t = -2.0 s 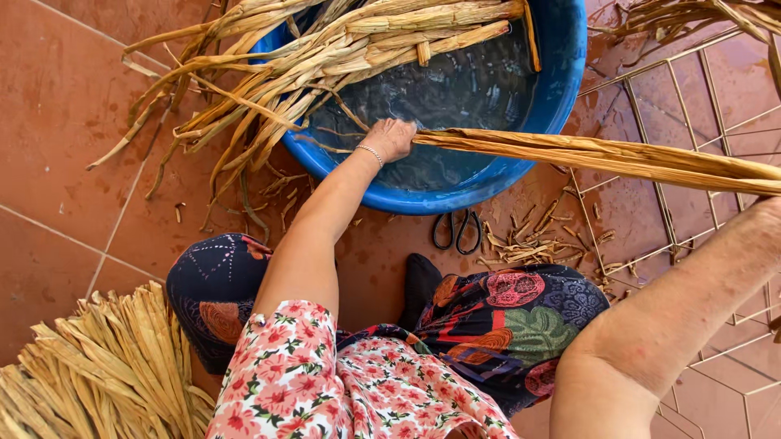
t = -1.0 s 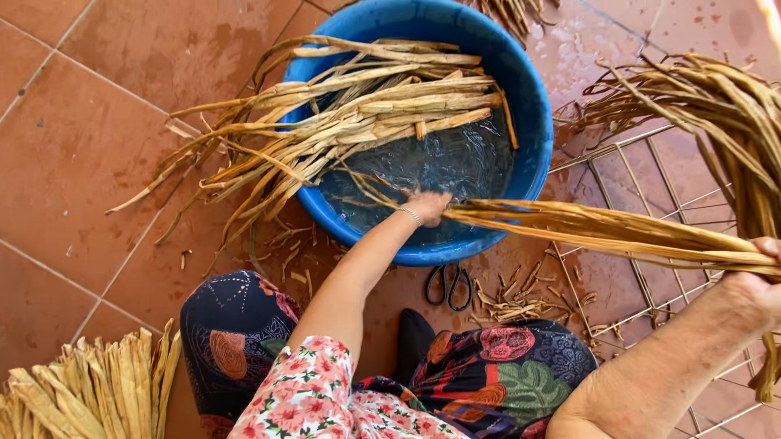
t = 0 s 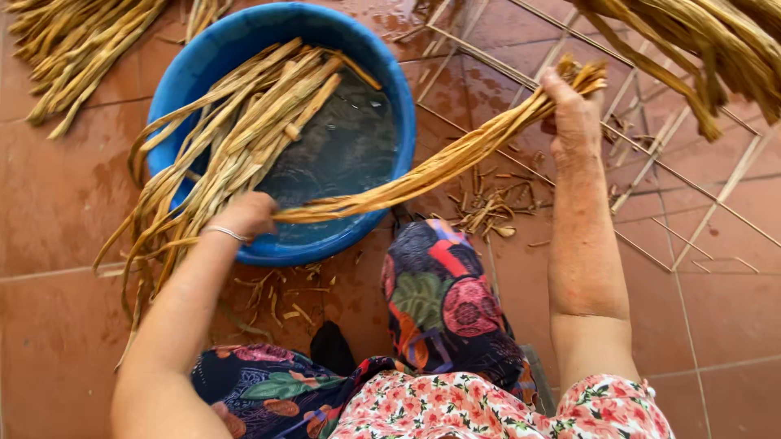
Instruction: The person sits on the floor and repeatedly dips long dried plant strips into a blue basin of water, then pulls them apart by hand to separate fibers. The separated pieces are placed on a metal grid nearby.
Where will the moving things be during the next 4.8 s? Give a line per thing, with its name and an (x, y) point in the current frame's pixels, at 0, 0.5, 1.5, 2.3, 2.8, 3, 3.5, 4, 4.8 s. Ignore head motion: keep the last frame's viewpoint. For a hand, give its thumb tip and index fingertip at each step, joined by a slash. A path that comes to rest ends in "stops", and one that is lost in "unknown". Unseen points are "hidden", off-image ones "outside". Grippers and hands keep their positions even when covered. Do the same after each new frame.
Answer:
bundle of wet plant strips: (439, 165) (645, 45) (636, 77) hidden hidden hidden hidden hidden hidden
loose pile of dried plant strips: (238, 140) (238, 140) (238, 140) (236, 178) (195, 161) (213, 179) (191, 195) stops
bundle of wet plant strips: hidden hidden hidden hidden hidden hidden (344, 198) (332, 131) (341, 114)
left hand: (275, 225)/(273, 208) (393, 39)/(395, 0) (290, 215)/(285, 201) (258, 201)/(235, 170) (193, 180)/(197, 163) (225, 223)/(201, 178) (344, 214)/(336, 205) (313, 106)/(315, 97) (334, 131)/(329, 132)
right hand: (560, 63)/(569, 65) (780, 59)/(756, 64) (657, 173)/(660, 174) (360, 189)/(357, 175) (315, 135)/(314, 139) (336, 138)/(341, 139) (339, 185)/(345, 184) (308, 102)/(309, 111) (351, 29)/(344, 39)

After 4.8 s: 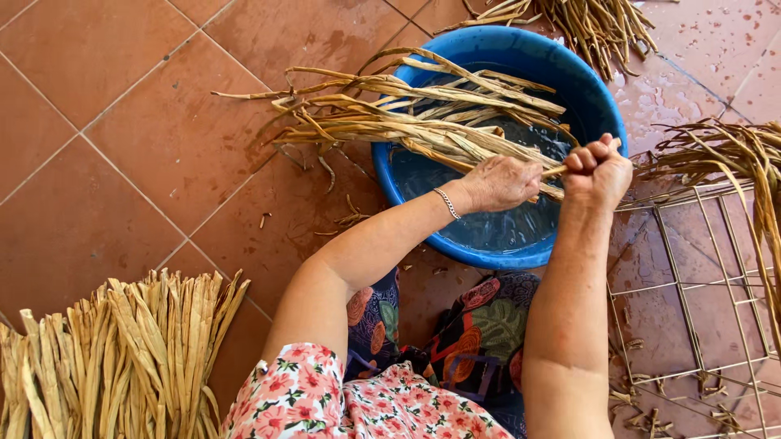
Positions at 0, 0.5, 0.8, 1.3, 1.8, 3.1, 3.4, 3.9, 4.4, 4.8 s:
bundle of wet plant strips: (549, 172) (556, 198) (552, 212) (541, 230) (522, 218) (453, 236) (458, 214) (470, 208) (470, 199) (475, 199)
left hand: (538, 178)/(531, 175) (535, 206)/(523, 203) (525, 217)/(516, 216) (467, 219)/(456, 218) (377, 178)/(370, 180) (449, 179)/(442, 174) (505, 151)/(504, 144) (513, 131)/(513, 130) (523, 127)/(519, 130) (543, 141)/(532, 151)
right hand: (620, 129)/(610, 131) (662, 160)/(666, 160) (689, 189)/(697, 183) (754, 264)/(764, 253) (769, 252)/(760, 245) (528, 174)/(526, 179) (519, 124)/(512, 122) (522, 116)/(512, 117) (539, 115)/(518, 115) (562, 116)/(548, 120)

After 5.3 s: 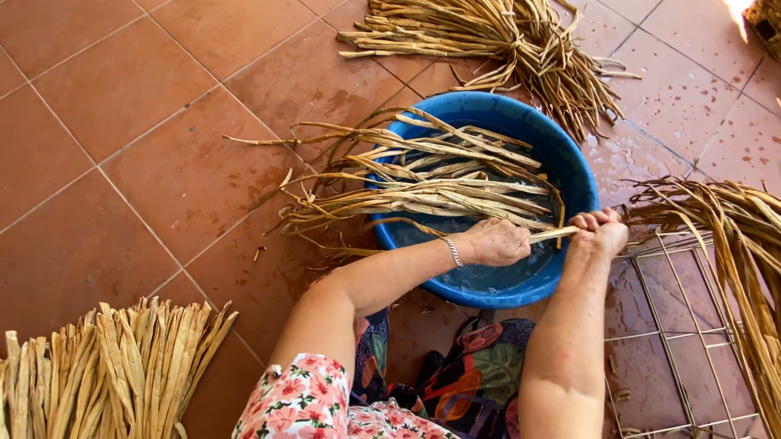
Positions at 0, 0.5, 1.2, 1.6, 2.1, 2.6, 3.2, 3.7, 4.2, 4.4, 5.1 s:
bundle of wet plant strips: (537, 237) (510, 257) (483, 252) (431, 275) (422, 284) (468, 256) (487, 244) (525, 218) (535, 257) (521, 255) (500, 251)
left hand: (524, 246)/(516, 246) (461, 254)/(448, 254) (370, 211)/(357, 217) (370, 219)/(363, 216) (378, 226)/(393, 195) (460, 219)/(462, 199) (522, 184)/(517, 191) (532, 219)/(522, 222) (496, 258)/(487, 261) (465, 255)/(453, 255) (391, 231)/(381, 234)
right hand: (616, 200)/(611, 205) (652, 250)/(650, 244) (663, 248)/(655, 258) (572, 237)/(558, 235) (532, 227)/(531, 232) (539, 191)/(539, 195) (532, 169)/(515, 171) (580, 174)/(570, 180) (684, 230)/(676, 237) (689, 242)/(677, 248) (707, 268)/(694, 270)

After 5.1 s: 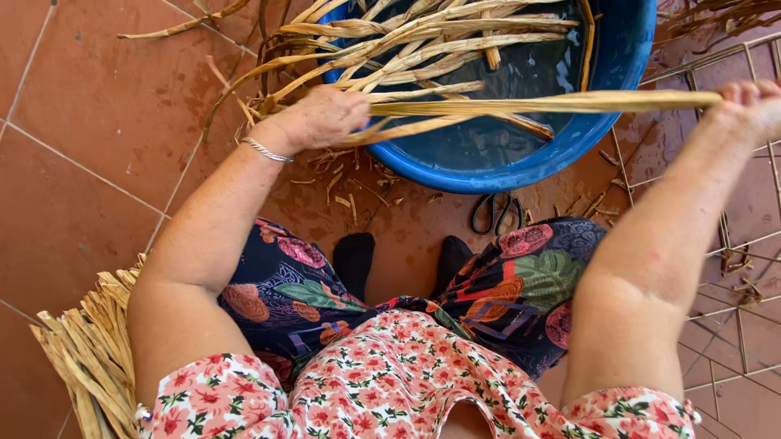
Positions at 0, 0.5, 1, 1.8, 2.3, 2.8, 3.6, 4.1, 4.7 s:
bundle of wet plant strips: (512, 109) (536, 144) (509, 129) (484, 101) (527, 76) (521, 99) (550, 125) (543, 146) (521, 122)
left hand: (370, 118)/(360, 123) (408, 104)/(400, 101) (459, 47)/(456, 48) (504, 13)/(500, 23) (528, 76)/(519, 78) (476, 130)/(463, 128) (360, 130)/(354, 130) (480, 105)/(474, 95) (474, 59)/(473, 43)
right hand: outside/(779, 71) (720, 6)/(705, 33) outside/(571, 1) outside outside (701, 9)/(686, 9) (755, 40)/(737, 43) (646, 14)/(636, 29) outside/(654, 5)

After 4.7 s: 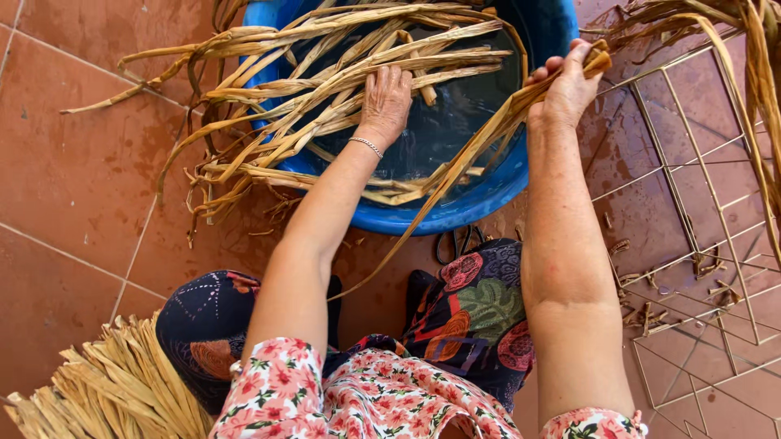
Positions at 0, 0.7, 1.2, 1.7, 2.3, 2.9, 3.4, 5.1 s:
bundle of wet plant strips: (470, 152) (466, 136) (415, 120) (435, 107) (484, 126) (502, 146) (492, 121) hidden
left hand: (416, 94)/(413, 79) (432, 98)/(424, 98) (414, 50)/(413, 50) (445, 96)/(434, 105) (413, 159)/(397, 167) (332, 190)/(325, 190) (412, 207)/(404, 122) (408, 122)/(395, 103)
right hand: (590, 23)/(579, 31) (540, 5)/(535, 4) (426, 20)/(403, 26) outside (653, 33)/(648, 33) (734, 79)/(722, 76) (678, 9)/(661, 11) unknown

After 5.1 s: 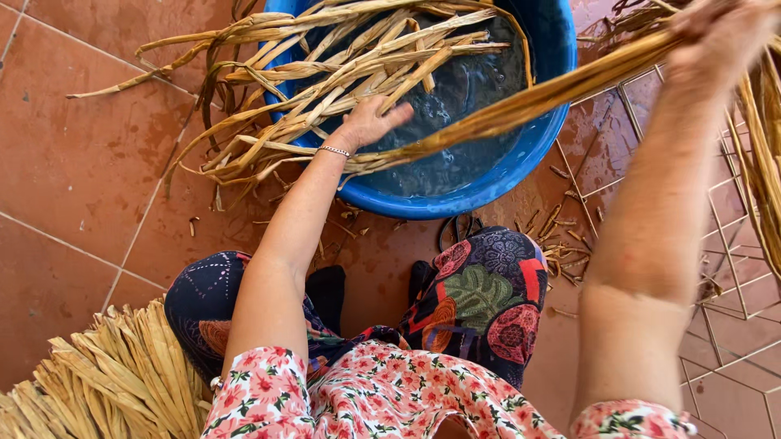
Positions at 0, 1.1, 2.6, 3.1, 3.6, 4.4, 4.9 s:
bundle of wet plant strips: hidden (442, 109) (515, 128) (538, 126) (551, 103) (525, 80) (526, 105)
left hand: (414, 116)/(401, 99) (451, 39)/(451, 45) (390, 163)/(380, 164) (347, 121)/(339, 128) (371, 134)/(364, 119) (410, 122)/(415, 104) (359, 125)/(359, 129)

